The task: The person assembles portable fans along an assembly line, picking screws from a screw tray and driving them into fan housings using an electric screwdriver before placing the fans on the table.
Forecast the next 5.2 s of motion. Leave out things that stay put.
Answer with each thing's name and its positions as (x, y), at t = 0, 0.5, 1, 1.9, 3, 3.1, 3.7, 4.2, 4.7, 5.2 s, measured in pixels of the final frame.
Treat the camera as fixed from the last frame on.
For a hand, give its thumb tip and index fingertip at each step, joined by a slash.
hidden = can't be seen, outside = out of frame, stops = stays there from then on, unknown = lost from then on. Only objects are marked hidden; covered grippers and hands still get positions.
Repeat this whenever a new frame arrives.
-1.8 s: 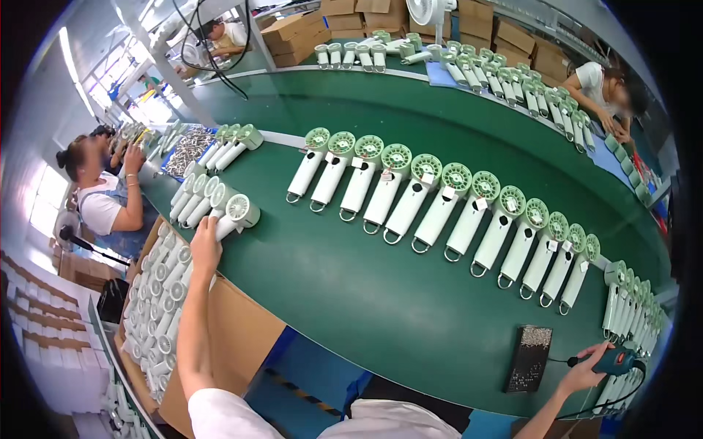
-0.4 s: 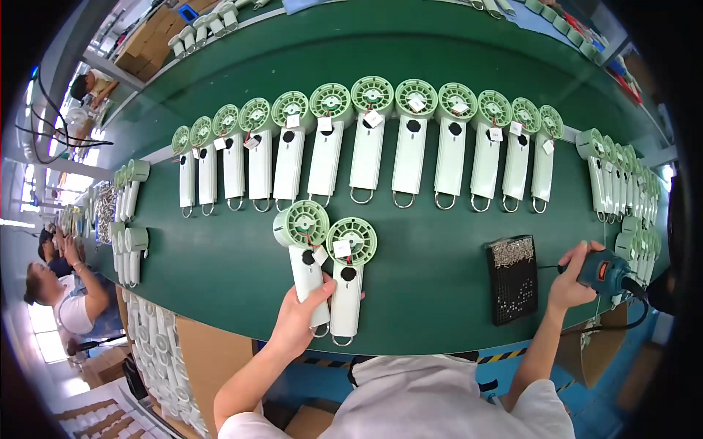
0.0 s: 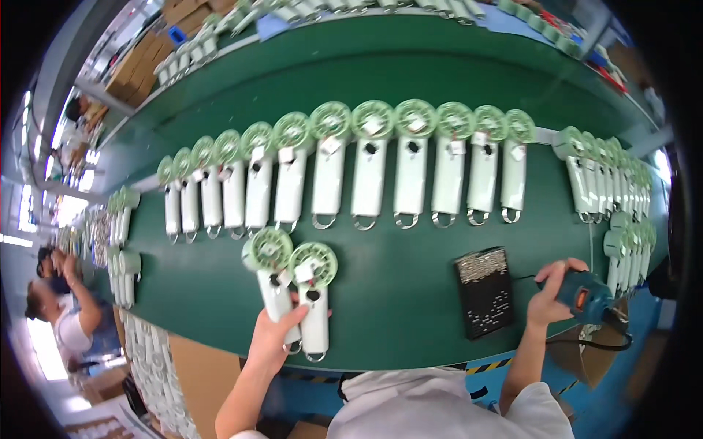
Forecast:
teal electric screwdriver: (580, 294) (573, 318) (570, 307) (579, 288) (581, 289) (583, 288) (600, 279) (608, 276) (611, 267) (605, 268)
white and green handheld fan: (276, 285) (270, 286) (263, 280) (261, 278) (257, 286) stops
white and green handheld fan: (130, 274) (130, 274) (130, 274) (130, 274) (130, 274) (130, 274) (130, 274) (130, 274) (133, 270) (118, 263)
left hand: (304, 308)/(304, 294) (303, 310)/(296, 301) (284, 295)/(278, 287) (271, 292)/(274, 285) (308, 272)/(284, 234) (308, 273)/(286, 235) (309, 266)/(273, 228) (146, 275)/(131, 271) (141, 281)/(127, 275) (119, 273)/(116, 256)
right hand: (558, 263)/(570, 258) (550, 281)/(570, 274) (548, 273)/(567, 270) (563, 262)/(574, 260) (564, 263)/(573, 261) (566, 263)/(574, 260) (589, 257)/(590, 247) (598, 255)/(598, 245) (597, 249)/(597, 240) (595, 249)/(591, 242)

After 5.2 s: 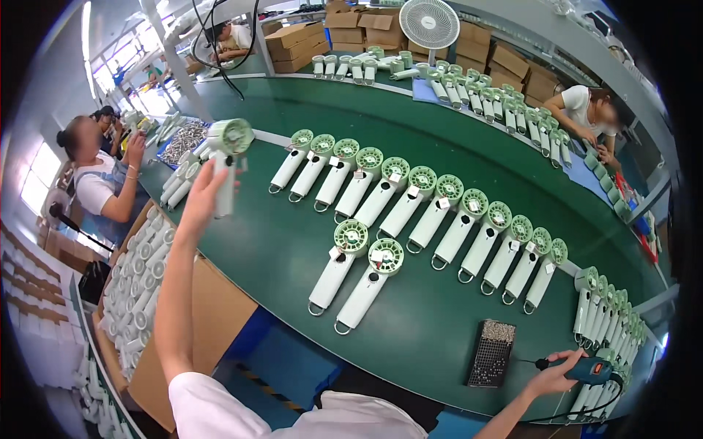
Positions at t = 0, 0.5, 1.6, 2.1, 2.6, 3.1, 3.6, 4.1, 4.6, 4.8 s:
teal electric screwdriver: (583, 369) (577, 377) (580, 373) (564, 376) (562, 362) (558, 379) (530, 366) (518, 350) stops
white and green handheld fan: (227, 162) (422, 318) (449, 344) (454, 359) (452, 360) (452, 368) stops
left hand: (223, 169)/(225, 157) (408, 338)/(411, 308) (445, 367)/(466, 325) (449, 376)/(469, 342) (452, 375)/(467, 339) (453, 385)/(469, 348) stops
right hand: (580, 351)/(579, 348) (570, 353)/(577, 350) (572, 354)/(576, 348) (575, 373)/(582, 356) (567, 357)/(566, 342) (581, 379)/(583, 353) (548, 373)/(552, 343) (524, 354)/(534, 334) stops

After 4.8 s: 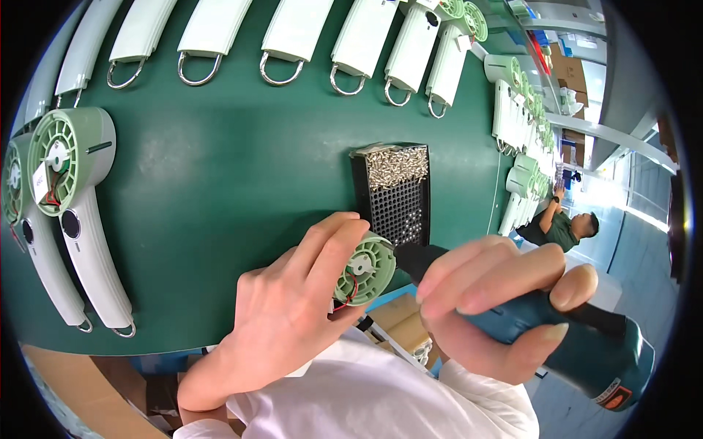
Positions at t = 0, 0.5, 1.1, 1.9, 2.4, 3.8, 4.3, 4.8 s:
teal electric screwdriver: (538, 326) (555, 292) (546, 272) (530, 360) (515, 362) (545, 277) (549, 302) (516, 372)
left hand: (351, 302)/(358, 231) (356, 295)/(361, 221) (349, 291)/(350, 216) (356, 285)/(362, 217) (356, 288)/(363, 221) (350, 284)/(341, 212) (351, 289)/(345, 218) (341, 288)/(349, 220)
right hand: (556, 354)/(561, 287) (579, 298)/(584, 256) (553, 260)/(550, 234) (560, 408)/(574, 356) (522, 403)/(541, 348) (555, 267)/(555, 237) (580, 312)/(584, 271) unknown

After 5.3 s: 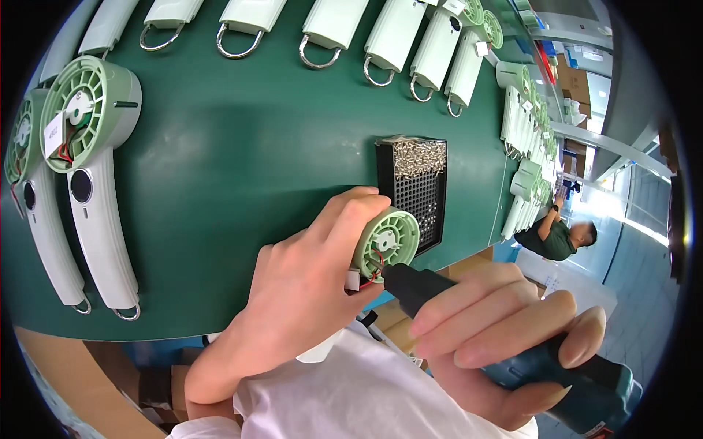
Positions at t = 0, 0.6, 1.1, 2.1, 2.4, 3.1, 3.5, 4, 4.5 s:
teal electric screwdriver: (522, 351) (518, 350) (548, 348) (561, 262) (563, 263) (551, 299) (529, 347) (522, 354) (538, 341)
white and green handheld fan: (367, 267) (367, 266) (359, 268) (306, 236) (286, 236) (303, 176) (299, 183) (298, 178) (285, 182)
left hand: (369, 278)/(377, 209) (368, 278)/(379, 205) (365, 274)/(371, 203) (310, 277)/(276, 248) (292, 282)/(258, 252) (354, 212)/(334, 185) (354, 214)/(338, 184) (355, 209)/(339, 183) (333, 218)/(319, 184)
right hand: (547, 413)/(573, 340) (537, 408)/(560, 336) (579, 391)/(594, 336) (561, 240)/(559, 218) (559, 240)/(558, 219) (583, 303)/(587, 275) (566, 371)/(569, 334) (541, 379)/(544, 334) (456, 367)/(495, 319)

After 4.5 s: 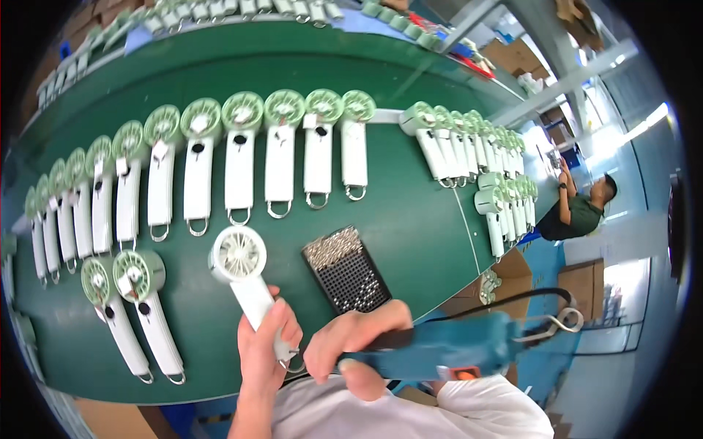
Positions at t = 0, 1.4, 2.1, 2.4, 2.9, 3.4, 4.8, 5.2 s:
teal electric screwdriver: (439, 349) (481, 369) (380, 312) (378, 318) (484, 302) (479, 271) (401, 335) (366, 321)
white and green handheld fan: (115, 318) (115, 318) (115, 318) (115, 318) (109, 319) (274, 343) (321, 344) (324, 346)
white and green handheld fan: (252, 291) (235, 288) (83, 312) (85, 322) stops
left hand: (281, 304)/(277, 287) (257, 320)/(257, 299) (98, 327)/(77, 320) (91, 334)/(66, 325) (108, 298)/(77, 277) (297, 348)/(260, 294) (328, 344)/(307, 297) (326, 346)/(308, 301)
right hand: (339, 375)/(351, 337) (482, 370)/(467, 338) (326, 307)/(331, 284) (335, 310)/(338, 289) (485, 286)/(472, 271) (477, 255)/(474, 234) (450, 382)/(425, 315) (398, 356)/(376, 291)

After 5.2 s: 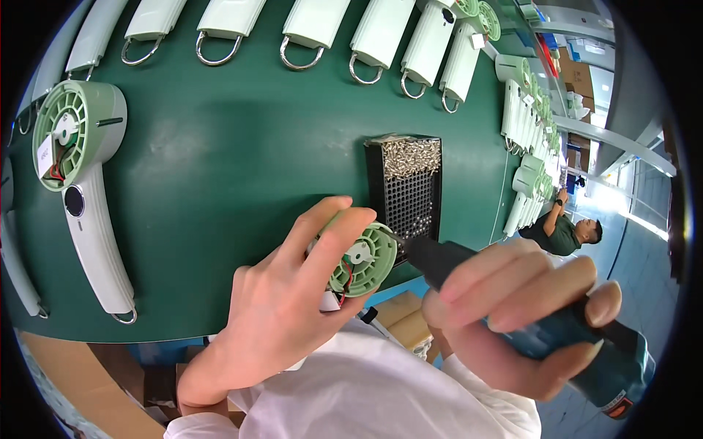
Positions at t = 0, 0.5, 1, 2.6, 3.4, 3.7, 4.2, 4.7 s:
teal electric screwdriver: (538, 324) (542, 327) (552, 322) (530, 359) (505, 359) (505, 364) (543, 316) (542, 297)
left hand: (353, 288)/(359, 223) (352, 292)/(360, 222) (356, 291)/(362, 218) (350, 286)/(359, 215) (351, 288)/(363, 218) (354, 288)/(366, 218) (349, 284)/(356, 208) (347, 285)/(350, 208)
right hand: (584, 383)/(603, 307) (569, 371)/(584, 301) (568, 359)/(586, 284) (567, 406)/(584, 364) (513, 413)/(536, 355) (510, 426)/(552, 371) (569, 348)/(582, 299) (549, 312)/(555, 266)

